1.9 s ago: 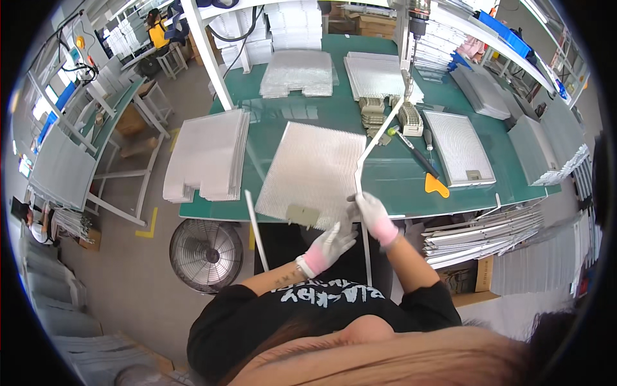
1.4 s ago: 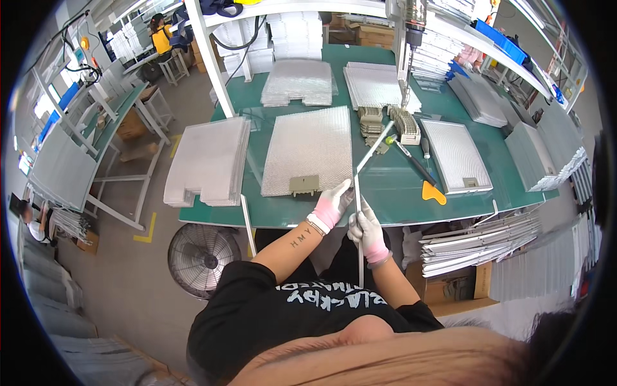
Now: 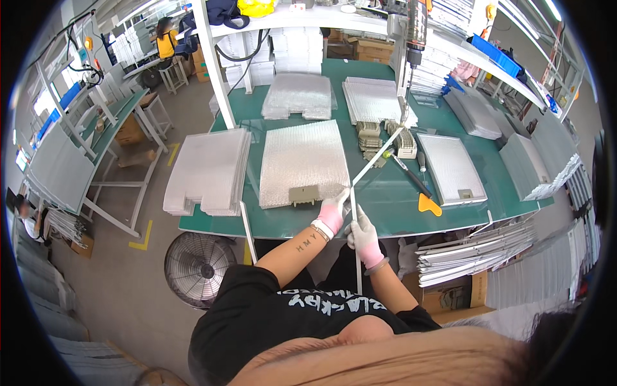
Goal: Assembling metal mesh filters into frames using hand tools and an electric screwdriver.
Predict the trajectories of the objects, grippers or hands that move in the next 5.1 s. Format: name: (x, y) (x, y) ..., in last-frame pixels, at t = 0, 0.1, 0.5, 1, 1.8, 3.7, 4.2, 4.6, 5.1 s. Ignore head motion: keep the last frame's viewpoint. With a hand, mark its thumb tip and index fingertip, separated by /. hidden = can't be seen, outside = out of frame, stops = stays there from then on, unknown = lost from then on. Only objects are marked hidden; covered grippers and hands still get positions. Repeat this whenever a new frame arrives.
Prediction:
silver mesh filter sheet with latch: (304, 164) (303, 164) (304, 170) (305, 169) (307, 65) (314, 183) (308, 199) (313, 253) (310, 223)
aluminum filter frame: (354, 210) (353, 209) (361, 216) (369, 232) (370, 194) (385, 184) (382, 185) (373, 226) (366, 195)
left hand: (345, 190)/(349, 191) (344, 190)/(349, 191) (335, 198)/(351, 201) (272, 212)/(265, 186) (236, 146)/(241, 129) (266, 197)/(264, 184) (227, 241)/(250, 234) (312, 243)/(322, 222) (283, 205)/(295, 213)
right hand: (353, 222)/(357, 205) (352, 222)/(355, 205) (346, 186)/(346, 188) (357, 196)/(357, 194) (373, 139)/(379, 149) (365, 194)/(364, 185) (392, 197)/(387, 195) (390, 259)/(389, 253) (387, 204)/(385, 201)

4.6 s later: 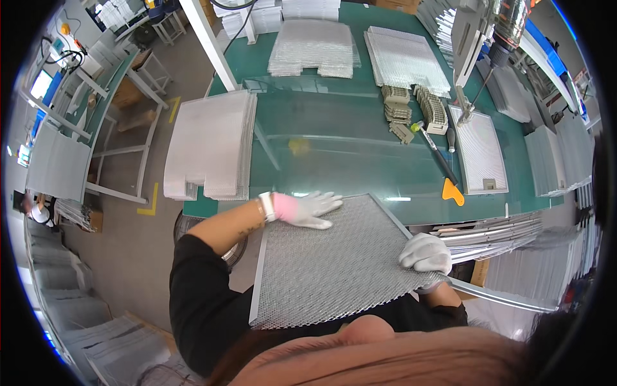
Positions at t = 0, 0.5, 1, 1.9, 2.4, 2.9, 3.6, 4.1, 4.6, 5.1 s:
silver mesh filter sheet with latch: (333, 262) (332, 238) (332, 185) (325, 169) (322, 173) (306, 189) (290, 189) (291, 176) (291, 188) (292, 179)
aluminum filter frame: (397, 224) (398, 202) (425, 169) (400, 171) (401, 180) (309, 156) (267, 152) (265, 131) (265, 149) (266, 138)
left hand: (329, 227)/(341, 200) (299, 200)/(313, 202) (268, 193)/(264, 190) (261, 170)/(256, 160) (261, 167)/(258, 153) (264, 172)/(260, 160) (256, 159)/(203, 142) (240, 144)/(219, 130) (242, 156)/(228, 145) (239, 147)/(231, 136)
right hand: (411, 280)/(411, 268) (422, 229)/(420, 219) (423, 167)/(413, 161) (406, 141)/(427, 101) (429, 146)/(406, 121) (379, 171)/(351, 153) (337, 160)/(283, 150) (335, 142)/(281, 129) (285, 163)/(259, 142) (308, 147)/(307, 129)

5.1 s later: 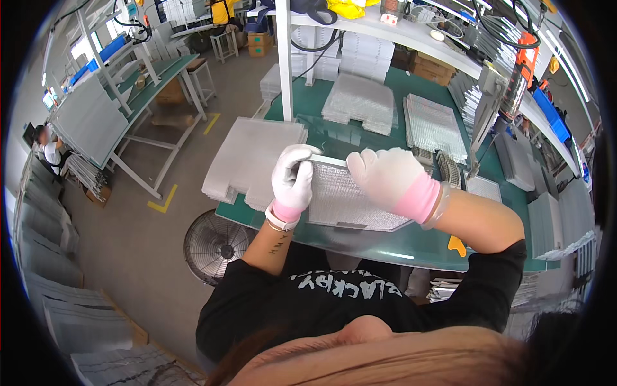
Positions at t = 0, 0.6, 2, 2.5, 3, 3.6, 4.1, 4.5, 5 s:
silver mesh filter sheet with latch: (345, 198) (352, 196) (364, 185) (366, 188) (366, 174) (396, 189) (410, 198) (412, 217) (419, 218)
aluminum filter frame: (333, 161) (349, 162) (375, 153) (382, 161) (379, 144) (399, 186) (398, 181) (394, 199) (402, 198)
orange plastic scraper: (457, 245) (457, 245) (409, 235) (377, 220) (384, 212) (412, 212) (417, 204) (419, 202) (421, 195)
left hand: (310, 163)/(308, 151) (304, 163)/(307, 150) (300, 150)/(292, 131) (311, 164)/(302, 146) (321, 171)/(314, 154) (364, 229)/(359, 226) (408, 255)/(392, 243) (413, 296)/(405, 290) (430, 298)/(424, 293)
right hand: (361, 177)/(363, 163) (377, 178)/(384, 167) (417, 246)/(416, 239) (394, 229)/(394, 229) (397, 220)/(398, 221) (418, 214)/(420, 209) (412, 201)/(411, 203) (406, 196)/(407, 201) (400, 201)/(399, 206)

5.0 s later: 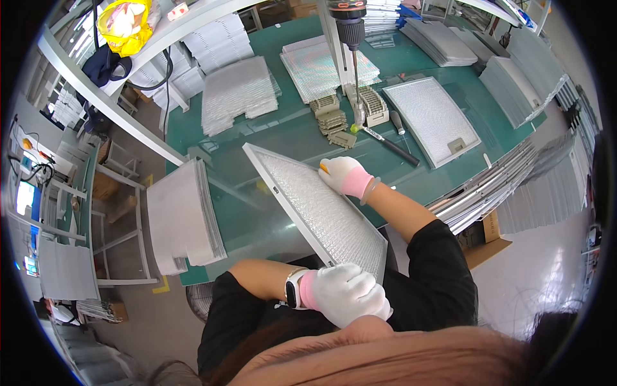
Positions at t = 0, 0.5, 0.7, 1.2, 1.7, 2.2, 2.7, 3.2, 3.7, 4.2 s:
silver mesh filter sheet with latch: (323, 212) (321, 209) (318, 208) (274, 197) (278, 164) (259, 244) (244, 189) (247, 183) (248, 181) (242, 185)
aluminum filter frame: (287, 205) (282, 203) (276, 202) (231, 181) (301, 126) (266, 252) (238, 166) (242, 156) (242, 152) (236, 157)
orange plastic scraper: (325, 169) (332, 173) (346, 174) (355, 186) stops
small hammer with green tip and black handle: (388, 144) (388, 144) (388, 144) (388, 144) (388, 144) (388, 144) (375, 136) (391, 147) (396, 167) (392, 172)
left hand: (385, 295)/(368, 300) (380, 289)/(362, 296) (376, 284)/(352, 293) (321, 279)/(301, 279) (335, 208)/(326, 207) (349, 232)/(340, 223) (349, 175)/(328, 162) (346, 156)/(331, 144) (349, 155)/(335, 129) (342, 163)/(331, 139)
right hand: (323, 170)/(328, 173) (325, 173)/(326, 171) (346, 167)/(347, 166) (375, 158)/(387, 147) (403, 95)/(403, 76) (320, 200)/(322, 175) (376, 142)/(384, 134) (400, 168)/(394, 160) (423, 190)/(405, 160) (412, 200)/(404, 168)

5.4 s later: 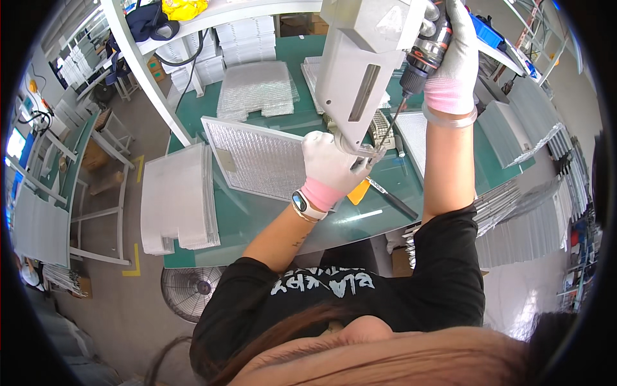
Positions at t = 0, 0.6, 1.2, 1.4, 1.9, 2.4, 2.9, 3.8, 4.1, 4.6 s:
silver mesh filter sheet with latch: (265, 162) (266, 159) (269, 155) (270, 154) (270, 168) (288, 222) (309, 284) stops
aluminum filter frame: (265, 130) (266, 128) (266, 127) (255, 121) (269, 135) (328, 207) (342, 263) stops
orange electric screwdriver with gray screw feeder: (405, 53) (383, 54) (356, 72) (359, 86) (377, 65) (397, 63) (344, 116) (371, 120) (392, 98) (392, 108)
left hand: (370, 155)/(361, 149) (361, 157)/(366, 148) (360, 164)/(353, 164) (367, 166)/(355, 159) (359, 171)/(358, 156) (270, 288)/(268, 285) (296, 189)/(295, 153) (298, 177)/(304, 153) (282, 192)/(305, 163) (266, 192)/(289, 151)
right hand: outside (452, 27)/(431, 20) (386, 47)/(338, 30) (391, 60)/(339, 35) (416, 36)/(382, 18) (441, 13)/(420, 6) (396, 81)/(373, 52) (418, 110)/(407, 80) (455, 65)/(435, 48) (447, 77)/(429, 63)

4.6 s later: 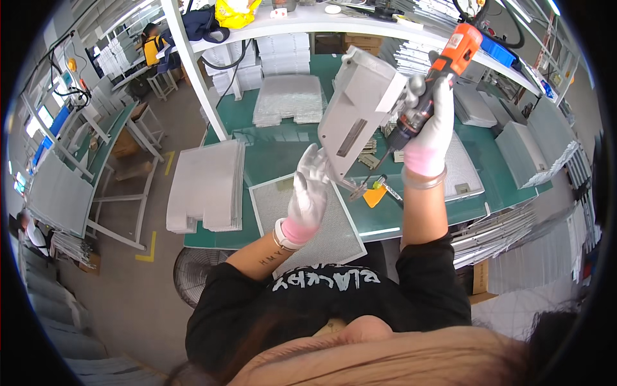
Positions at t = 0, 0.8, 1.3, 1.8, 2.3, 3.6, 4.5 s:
silver mesh filter sheet with latch: (323, 232) (323, 232) (308, 223) (332, 245) (349, 263) (347, 260) (339, 243)
aluminum filter frame: (348, 214) (348, 214) (346, 210) (380, 246) (355, 250) (361, 239) (388, 257)
orange electric screwdriver with gray screw feeder: (397, 104) (381, 114) (394, 114) (380, 113) (359, 154) (370, 128) hidden
left hand: (294, 170)/(316, 143) (301, 167)/(331, 131) (295, 182)/(283, 171) (330, 216)/(321, 209) (336, 251)/(338, 236) (343, 242)/(331, 233) (377, 193)/(370, 173)
right hand: (441, 80)/(429, 71) (418, 98)/(411, 75) (439, 85)/(428, 80) (412, 78)/(407, 75) (402, 118)/(382, 87) (410, 95)/(383, 76) (395, 195)/(392, 172)

